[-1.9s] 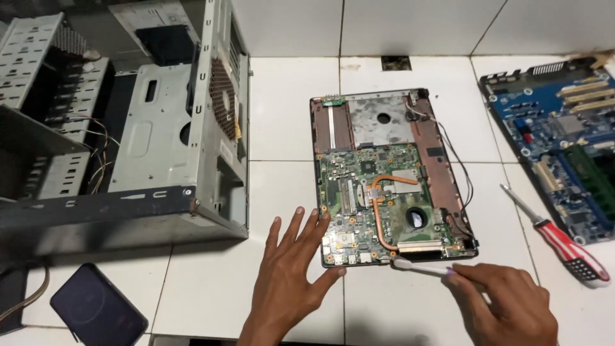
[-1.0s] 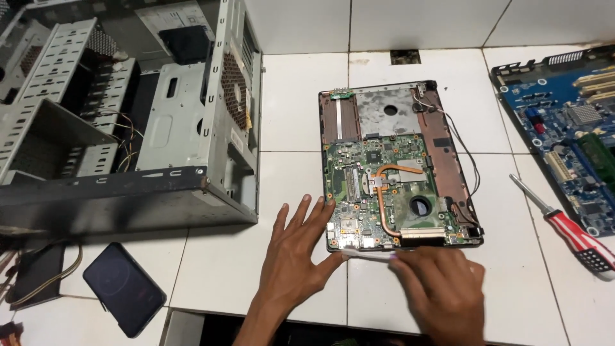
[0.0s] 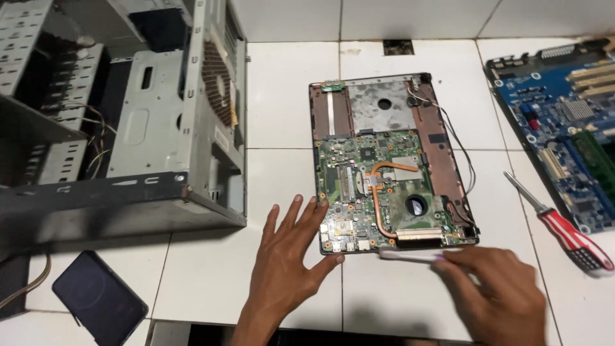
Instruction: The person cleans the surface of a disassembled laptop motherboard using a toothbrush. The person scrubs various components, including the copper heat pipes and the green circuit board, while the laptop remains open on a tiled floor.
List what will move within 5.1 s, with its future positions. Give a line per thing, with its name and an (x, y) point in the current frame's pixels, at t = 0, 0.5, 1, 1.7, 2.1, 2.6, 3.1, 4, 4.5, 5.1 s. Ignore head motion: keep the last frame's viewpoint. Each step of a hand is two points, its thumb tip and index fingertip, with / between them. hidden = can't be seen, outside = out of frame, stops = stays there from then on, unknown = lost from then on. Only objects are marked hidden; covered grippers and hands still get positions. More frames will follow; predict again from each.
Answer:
white and purple toothbrush: (421, 259) (412, 259) (374, 256) (419, 260) (412, 258) (411, 243) (416, 243) (398, 209) (423, 258) (377, 257)
right hand: (434, 264)/(442, 258) (422, 261)/(433, 256) (384, 262)/(391, 258) (429, 271)/(438, 262) (425, 269)/(433, 262) (430, 251)/(432, 245) (439, 251)/(443, 246) (409, 202)/(405, 200) (453, 272)/(440, 262) (388, 290)/(391, 265)

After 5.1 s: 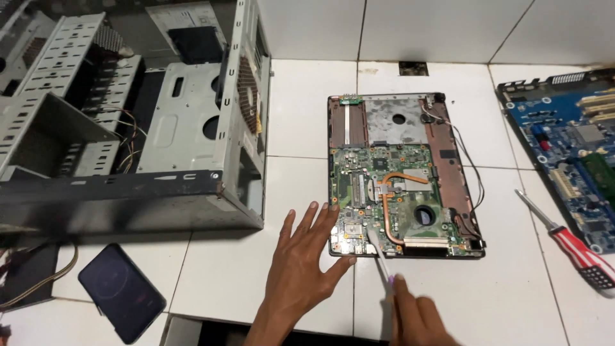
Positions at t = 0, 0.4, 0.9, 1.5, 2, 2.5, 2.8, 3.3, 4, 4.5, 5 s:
white and purple toothbrush: (384, 266) (411, 248) (407, 242) (367, 218) (370, 236) (365, 221) (366, 230) (360, 226) (370, 246) (388, 232) (387, 224)
right hand: (394, 299)/(398, 275) (454, 272)/(428, 245) (448, 247)/(420, 235) (371, 199)/(378, 195) (370, 211)/(377, 207) (366, 192)/(380, 194) (369, 200)/(382, 203) (375, 197)/(386, 201) (401, 220)/(403, 231) (415, 210)/(419, 212) (418, 202)/(421, 209)

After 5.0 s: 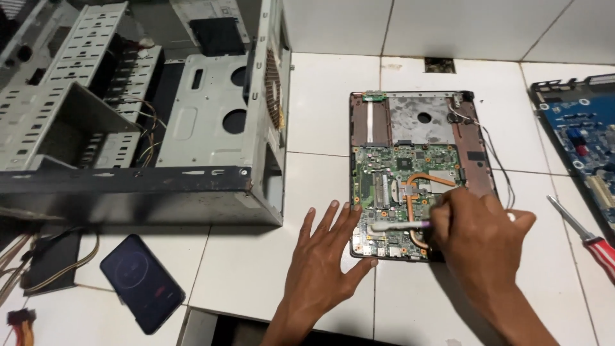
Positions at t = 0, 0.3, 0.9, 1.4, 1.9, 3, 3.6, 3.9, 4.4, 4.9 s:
white and purple toothbrush: (411, 225) (403, 233) (408, 231) (412, 223) (412, 216) (412, 226) (431, 227) (422, 243) (428, 231) (431, 229)
right hand: (446, 203)/(448, 211) (434, 210)/(438, 215) (433, 209)/(441, 213) (442, 203)/(446, 210) (441, 196)/(448, 200) (432, 217)/(442, 213) (443, 227)/(465, 239) (438, 246)/(455, 254) (443, 239)/(463, 243) (452, 237)/(465, 238)

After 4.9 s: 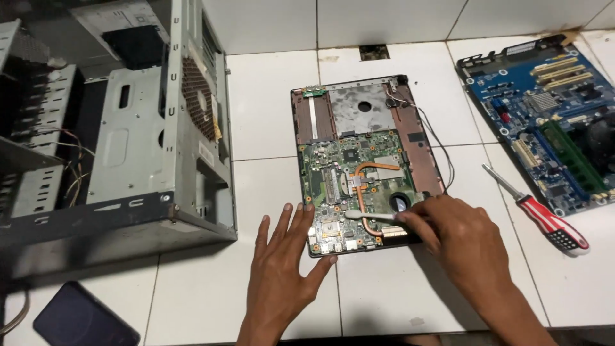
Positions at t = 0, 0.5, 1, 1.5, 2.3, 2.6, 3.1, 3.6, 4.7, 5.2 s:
white and purple toothbrush: (384, 216) (387, 226) (450, 282) (424, 300) (388, 290) (378, 287) (393, 268) (369, 258) (356, 270) (342, 269)
open laptop base with green motherboard: (372, 162) (372, 162) (382, 192) stops
left hand: (334, 256)/(312, 206) (335, 260)/(312, 211) (343, 289)/(322, 232) (349, 292)/(328, 234) (351, 293)/(329, 233) (352, 291)/(328, 232) (351, 295)/(328, 233) (352, 293)/(328, 232) (352, 292)/(328, 232) (346, 290)/(330, 230)
right hand: (403, 221)/(416, 219) (415, 245)/(403, 229) (490, 291)/(469, 286) (466, 308)/(453, 300) unknown

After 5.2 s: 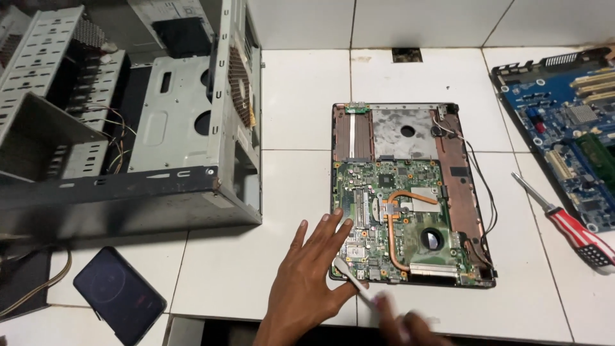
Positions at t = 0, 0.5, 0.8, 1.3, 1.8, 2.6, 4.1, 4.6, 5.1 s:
white and purple toothbrush: (359, 261) (345, 259) (349, 243) (408, 253) (425, 261) (457, 276) (494, 275) (464, 274) (480, 283)
left hand: (361, 281)/(350, 221) (364, 278)/(333, 211) (355, 273)/(331, 214) (365, 284)/(345, 217) (364, 284)/(350, 222) (405, 280)/(400, 237) (405, 284)/(382, 218) stops

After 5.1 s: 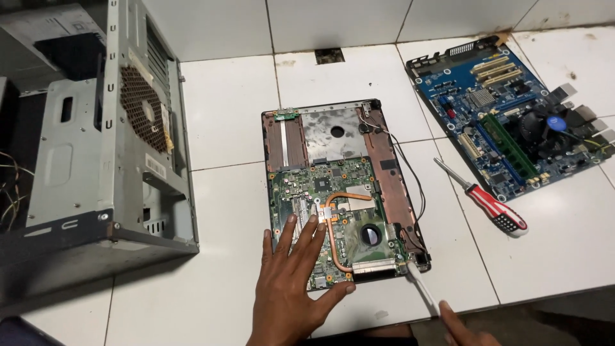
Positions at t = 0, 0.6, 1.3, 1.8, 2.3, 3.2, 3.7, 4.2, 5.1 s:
white and purple toothbrush: (426, 265) (445, 273) (431, 232) (399, 205) (401, 206) (382, 183) (381, 200) (376, 188) (321, 238)
left hand: (353, 283)/(323, 225) (352, 284)/(322, 226) (355, 284)/(322, 225) (354, 284)/(322, 226) (353, 284)/(321, 225) (354, 284)/(322, 226) (337, 278)/(304, 220) (313, 258)/(278, 211) (280, 266)/(279, 211)

